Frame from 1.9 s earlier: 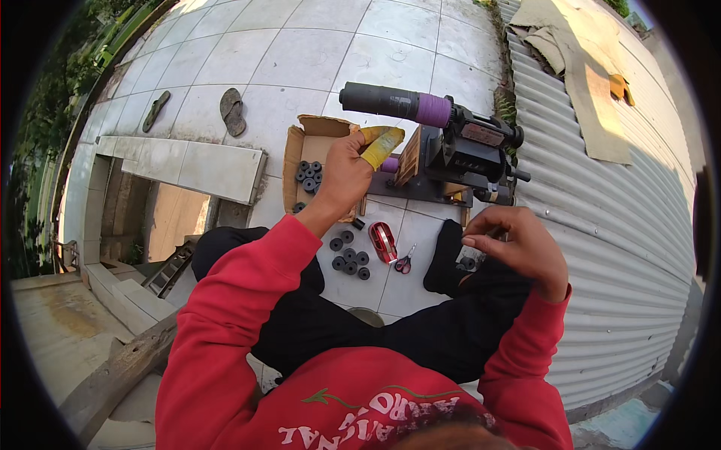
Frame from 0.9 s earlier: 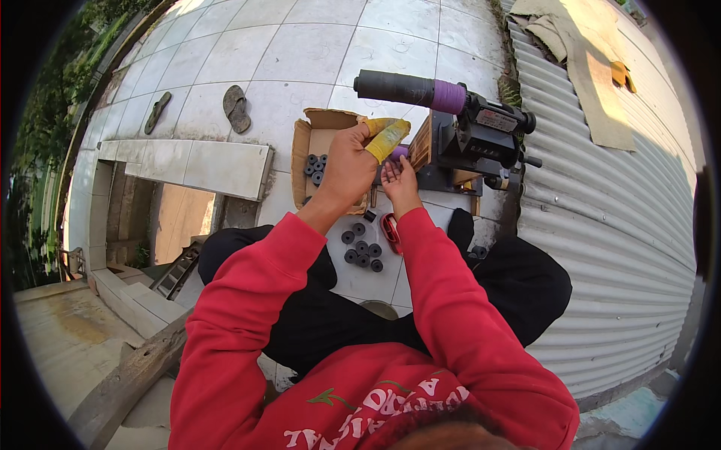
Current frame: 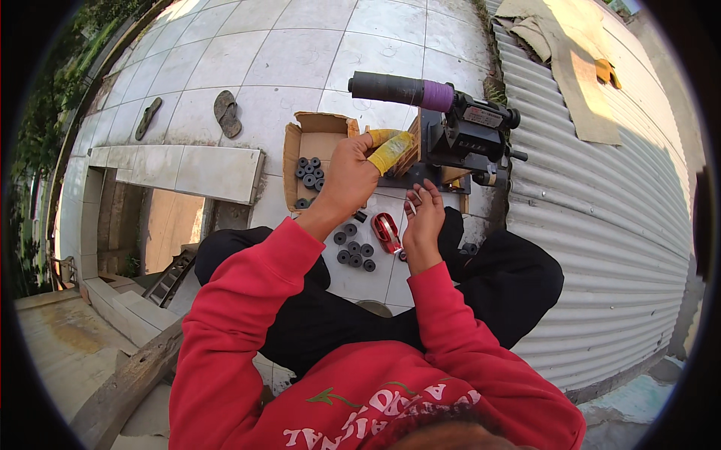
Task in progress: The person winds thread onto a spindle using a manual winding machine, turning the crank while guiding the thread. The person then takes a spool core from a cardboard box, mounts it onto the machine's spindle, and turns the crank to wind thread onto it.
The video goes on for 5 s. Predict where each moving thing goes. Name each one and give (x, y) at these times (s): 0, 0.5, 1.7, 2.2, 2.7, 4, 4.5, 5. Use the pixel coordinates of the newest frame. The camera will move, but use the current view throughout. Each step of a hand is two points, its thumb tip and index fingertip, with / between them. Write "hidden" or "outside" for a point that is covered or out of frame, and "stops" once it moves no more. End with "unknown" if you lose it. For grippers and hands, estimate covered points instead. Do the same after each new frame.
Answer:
black crank handle of the winding machine: (519, 155) (522, 157) (519, 113) (510, 139) (511, 160) (510, 155) (527, 117) (504, 149)
left hand: (398, 153)/(405, 138) (411, 163)/(417, 150) (409, 156)/(414, 148) (414, 158)/(415, 149) (412, 158)/(412, 151) (407, 159)/(409, 150) stops
right hand: (423, 187)/(423, 182) (522, 159)/(516, 135) (519, 117)/(515, 104) (500, 144)/(499, 135) (512, 170)/(511, 161) (508, 164)/(506, 153) (524, 123)/(525, 115) (498, 155)/(499, 147)

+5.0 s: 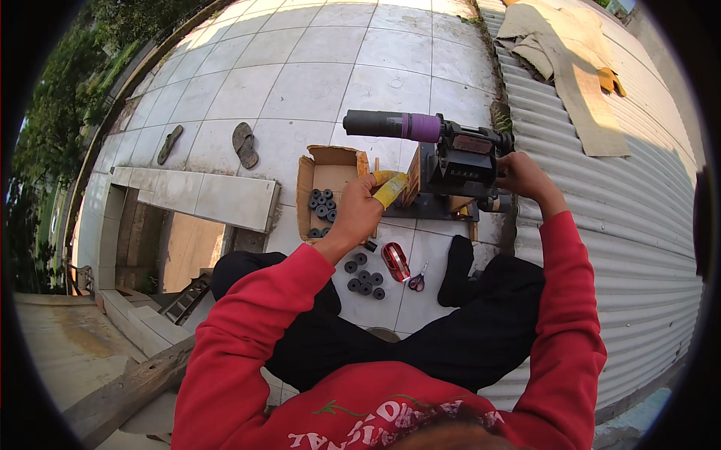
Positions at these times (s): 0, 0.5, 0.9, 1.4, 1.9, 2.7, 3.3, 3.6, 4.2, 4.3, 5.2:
black crank handle of the winding machine: (501, 172) (521, 144) (502, 157) (520, 160) (502, 158) (511, 132) (516, 175) (519, 136) (510, 181) (516, 175) (508, 181)
right hand: (496, 179)/(496, 171) (517, 149)/(518, 139) (494, 156)/(493, 148) (517, 165)/(518, 153) (491, 158)/(495, 151) (509, 137)/(507, 125) (510, 187)/(510, 174) (516, 139)/(516, 127) (508, 191)/(507, 179) (509, 186)/(510, 174) (507, 192)/(506, 181)

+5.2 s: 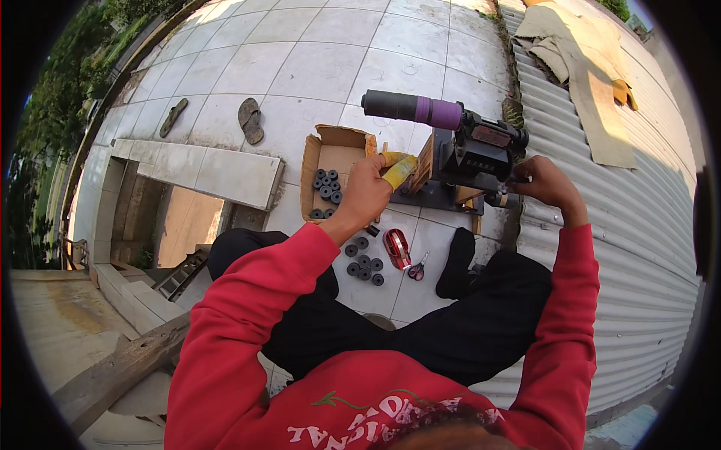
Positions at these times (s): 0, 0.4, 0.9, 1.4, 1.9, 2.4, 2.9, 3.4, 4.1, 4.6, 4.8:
black crank handle of the winding machine: (520, 179) (533, 133) (517, 177) (531, 133) (518, 174) (528, 173) (528, 133) (527, 175) (517, 170) (538, 137) (528, 137)
right hand: (519, 189)/(518, 179) (533, 136)/(533, 123) (512, 190)/(509, 177) (532, 134)/(531, 124) (512, 184)/(510, 169) (525, 192)/(529, 180) (527, 135)/(527, 124) (522, 188)/(522, 175) (509, 172)/(506, 162) (535, 141)/(536, 131) (521, 141)/(516, 130)

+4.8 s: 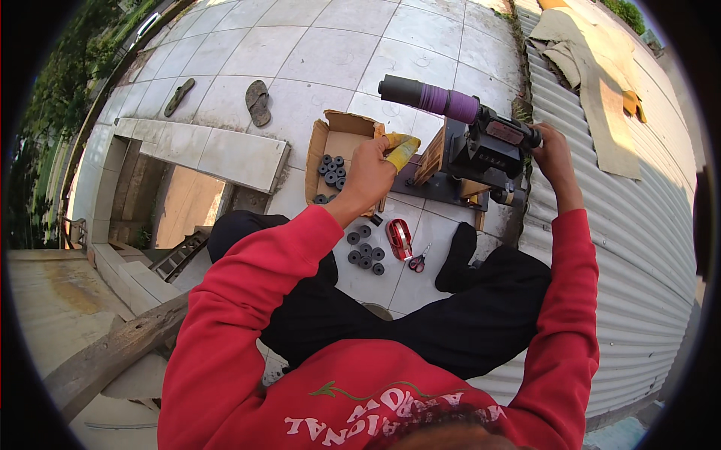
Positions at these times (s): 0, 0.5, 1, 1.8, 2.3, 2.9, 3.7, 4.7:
black crank handle of the winding machine: (537, 137) (543, 165) (529, 156) (538, 137) (539, 171) (529, 168) (532, 149) (526, 164)
right hand: (530, 140)/(526, 129) (538, 171)/(539, 158) (515, 152)/(516, 141) (533, 136)/(530, 125) (532, 179)/(537, 172) (520, 173)/(520, 158) (526, 146)/(525, 132) (518, 167)/(516, 155)

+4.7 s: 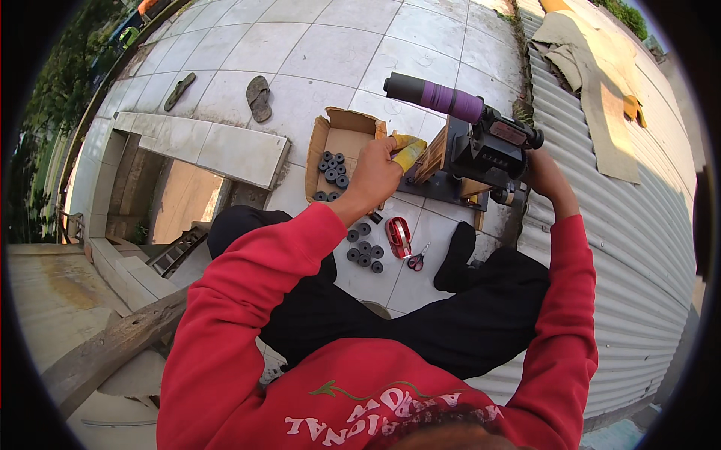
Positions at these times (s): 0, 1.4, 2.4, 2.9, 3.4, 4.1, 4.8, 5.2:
black crank handle of the winding machine: (527, 164) (531, 181) (525, 178) (525, 178) (525, 178) (536, 177) (535, 165) (538, 160)
left hand: (418, 153)/(417, 146) (417, 144)/(420, 135) (402, 142)/(406, 134) (407, 143)/(414, 137) (411, 158)/(416, 152) (409, 169)/(415, 165) (423, 131)/(428, 118) (416, 127)/(422, 117)
right hand: (519, 167)/(518, 155) (535, 188)/(538, 178) (395, 191)/(398, 172) (404, 175)/(412, 148) (541, 190)/(554, 181) (528, 181)/(529, 171) (539, 172)/(538, 158) (541, 164)/(540, 149)

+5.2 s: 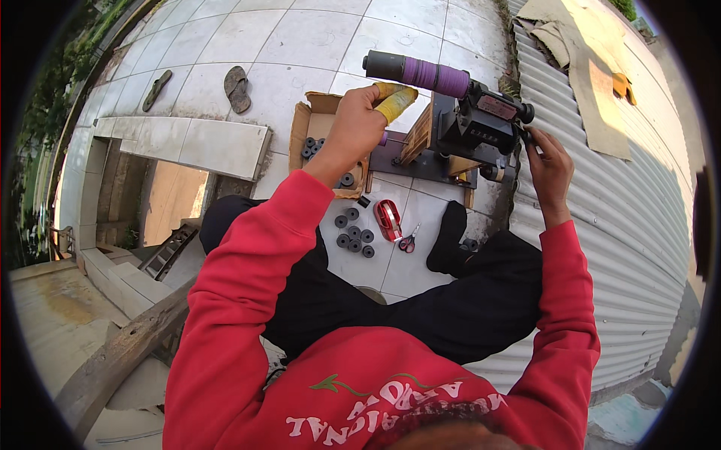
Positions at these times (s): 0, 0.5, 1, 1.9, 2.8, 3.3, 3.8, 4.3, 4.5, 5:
black crank handle of the winding machine: (527, 137) (532, 129) (532, 114) hidden hidden hidden hidden (532, 107) (537, 110) (520, 118)
small purple thread spool: (383, 137) (383, 137) (383, 137) (383, 137) (342, 137) (351, 139) (385, 148) hidden hidden hidden
left hand: (399, 108)/(405, 97) (396, 107)/(402, 97) (395, 114)/(401, 101) (385, 109)/(390, 99) (355, 106)/(359, 98) (359, 110)/(364, 104) (393, 129)/(399, 123) (390, 132)/(396, 120) (400, 137)/(407, 126) (398, 138)/(406, 128)
right hand: (531, 141)/(529, 126) (533, 133)/(533, 117) (528, 113)/(526, 95) (390, 164)/(393, 158) (342, 124)/(336, 129) (361, 124)/(354, 133) (393, 139)/(381, 148) (573, 133)/(570, 115) (553, 124)/(543, 99) (520, 116)/(515, 103)

